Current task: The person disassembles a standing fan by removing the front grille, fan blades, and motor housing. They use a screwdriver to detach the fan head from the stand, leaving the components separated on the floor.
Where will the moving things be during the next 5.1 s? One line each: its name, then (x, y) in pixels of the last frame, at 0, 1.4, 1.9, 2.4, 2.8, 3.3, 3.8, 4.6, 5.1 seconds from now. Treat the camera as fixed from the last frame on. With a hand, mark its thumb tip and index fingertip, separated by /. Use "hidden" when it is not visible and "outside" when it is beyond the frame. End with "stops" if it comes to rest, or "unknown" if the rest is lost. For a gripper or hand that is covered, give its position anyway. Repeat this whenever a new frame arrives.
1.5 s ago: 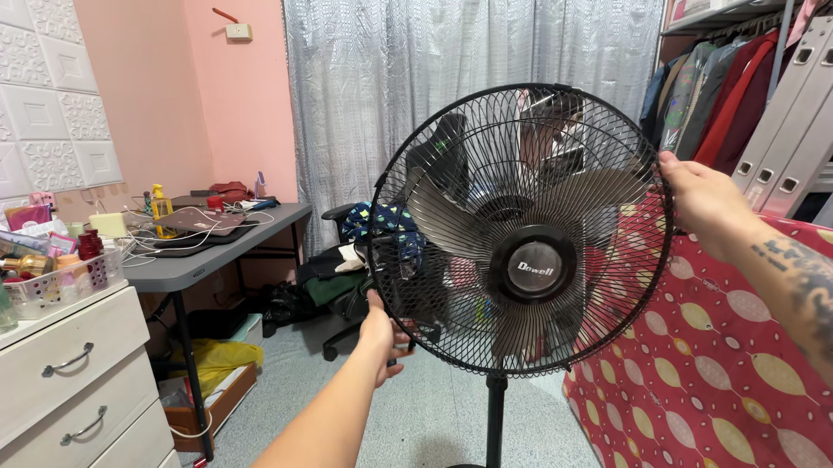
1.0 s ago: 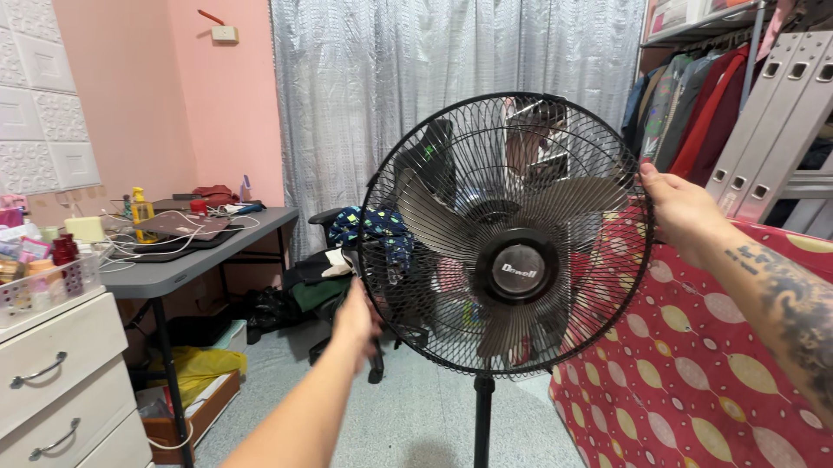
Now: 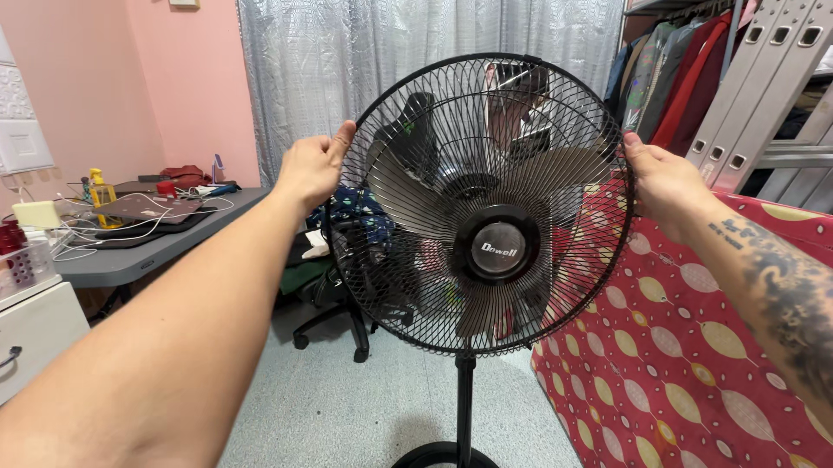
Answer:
black wire front fan grille: (488, 221) (488, 221) (492, 217) (501, 208) (496, 204) (385, 224) outside outside (247, 456)
left hand: (355, 122)/(332, 172) (336, 221)/(335, 236) (401, 266)/(351, 289) (404, 257)/(355, 269) (388, 260)/(350, 281) (268, 294)/(263, 311) outside/(192, 364) outside outside
right hand: (630, 136)/(614, 162) (640, 175)/(624, 190) (609, 226)/(597, 238) (606, 225)/(603, 241) (613, 224)/(646, 230) (560, 231)/(583, 232) (365, 422)/(412, 353) (388, 452)/(377, 407) (384, 445)/(379, 458)

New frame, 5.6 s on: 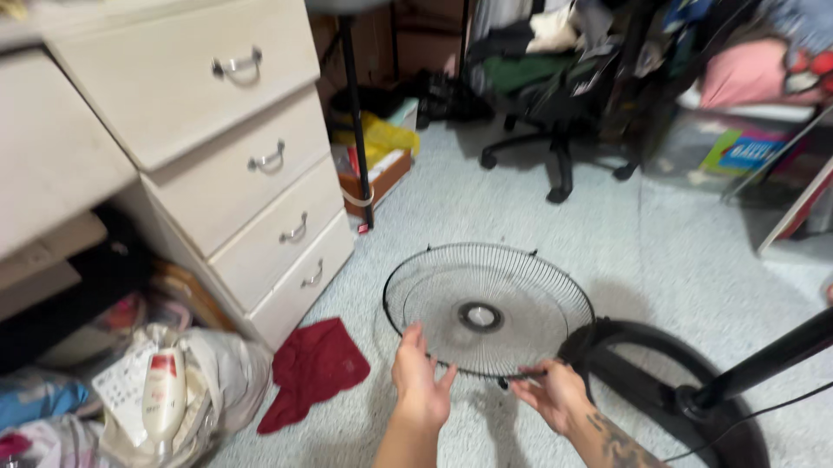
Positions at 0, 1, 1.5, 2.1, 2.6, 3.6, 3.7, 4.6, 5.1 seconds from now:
black wire front fan grille: (484, 312) (457, 325) (457, 325) (457, 325) (457, 325) hidden hidden hidden hidden
left hand: (415, 330)/(410, 328) (399, 308)/(421, 295) (398, 308)/(425, 291) (465, 351)/(497, 316) outside outside outside unknown
right hand: (536, 365)/(526, 367) (530, 364)/(536, 379) (549, 295)/(530, 302) (811, 325)/(697, 314) unknown

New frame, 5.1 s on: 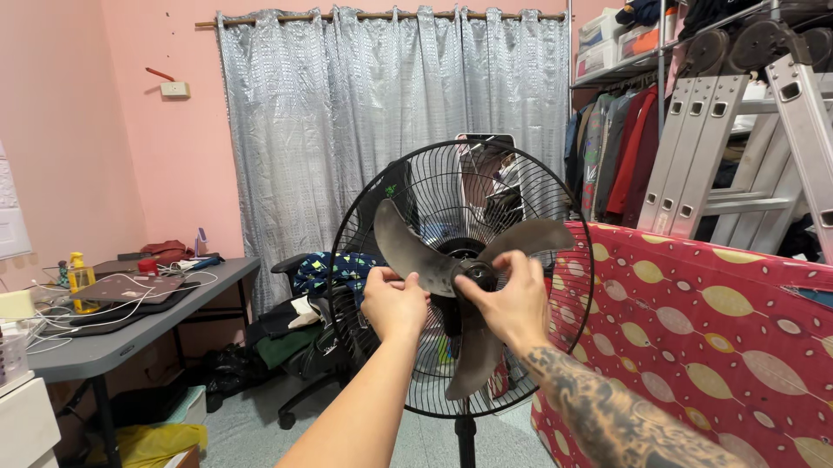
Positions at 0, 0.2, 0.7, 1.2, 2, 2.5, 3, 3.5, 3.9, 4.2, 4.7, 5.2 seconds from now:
black round blade lock cap: (482, 278) (477, 289) (481, 288) (476, 293) (472, 288) (477, 286) (473, 294) (478, 290) (477, 294) (473, 288) stops
right hand: (464, 284)/(501, 268) (476, 309)/(473, 278) (474, 271)/(494, 284) (495, 310)/(466, 287) (475, 300)/(470, 258) (482, 299)/(490, 269) (492, 305)/(467, 269) (481, 305)/(485, 268) (487, 308)/(466, 259) (489, 303)/(460, 289) (470, 282)/(512, 276) (486, 307)/(462, 290)

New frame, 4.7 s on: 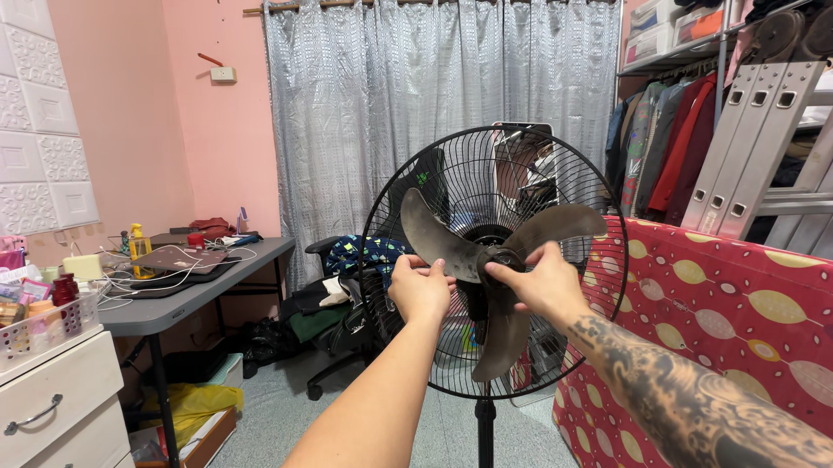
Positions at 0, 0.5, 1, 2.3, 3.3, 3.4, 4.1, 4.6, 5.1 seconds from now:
right hand: (493, 269)/(536, 266) (509, 294)/(485, 277) (494, 264)/(523, 260) (496, 298)/(482, 290) (502, 298)/(486, 270) (507, 295)/(481, 277) (492, 267)/(507, 258) (501, 304)/(477, 285) (488, 286)/(490, 257)

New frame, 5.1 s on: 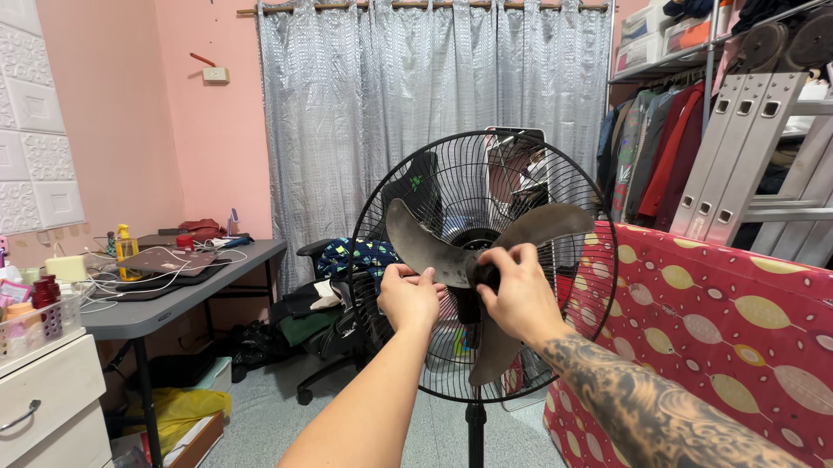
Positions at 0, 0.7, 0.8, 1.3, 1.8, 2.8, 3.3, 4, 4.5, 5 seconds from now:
right hand: (482, 288)/(484, 258) (478, 282)/(504, 252) (481, 301)/(482, 264) (495, 298)/(483, 261) (488, 272)/(514, 276) (502, 288)/(481, 256) (481, 280)/(506, 262) (489, 254)/(527, 267) (506, 298)/(475, 278) (481, 281)/(501, 253)

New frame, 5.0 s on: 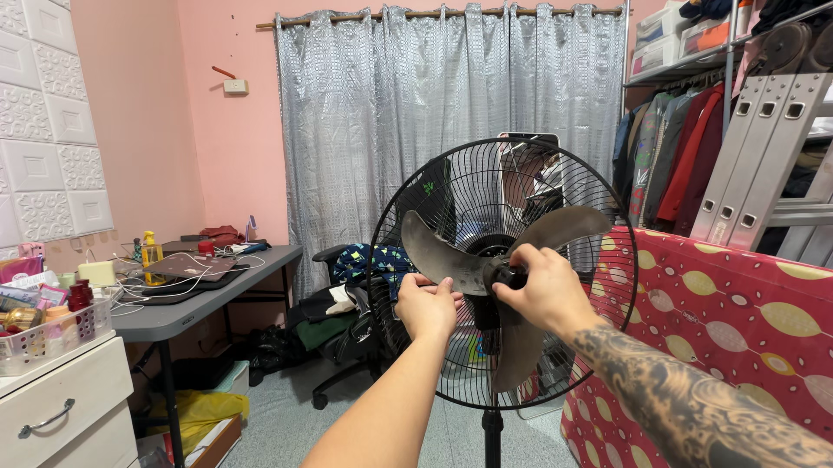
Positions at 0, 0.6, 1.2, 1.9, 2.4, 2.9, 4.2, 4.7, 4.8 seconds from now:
black round blade lock cap: (509, 278) (508, 282) (506, 281) (508, 279) (510, 283) (509, 315) (346, 441) outside outside
left hand: (448, 280)/(437, 281) (446, 282)/(435, 283) (448, 282)/(437, 285) (448, 281)/(437, 283) (445, 283)/(434, 286) (461, 292)/(459, 305) outside/(268, 445) outside outside
right hand: (497, 287)/(516, 259) (519, 267)/(511, 278) (515, 305)/(492, 283) (499, 296)/(514, 263) (516, 263)/(510, 279) (491, 317)/(506, 301) (338, 458)/(345, 427) outside outside

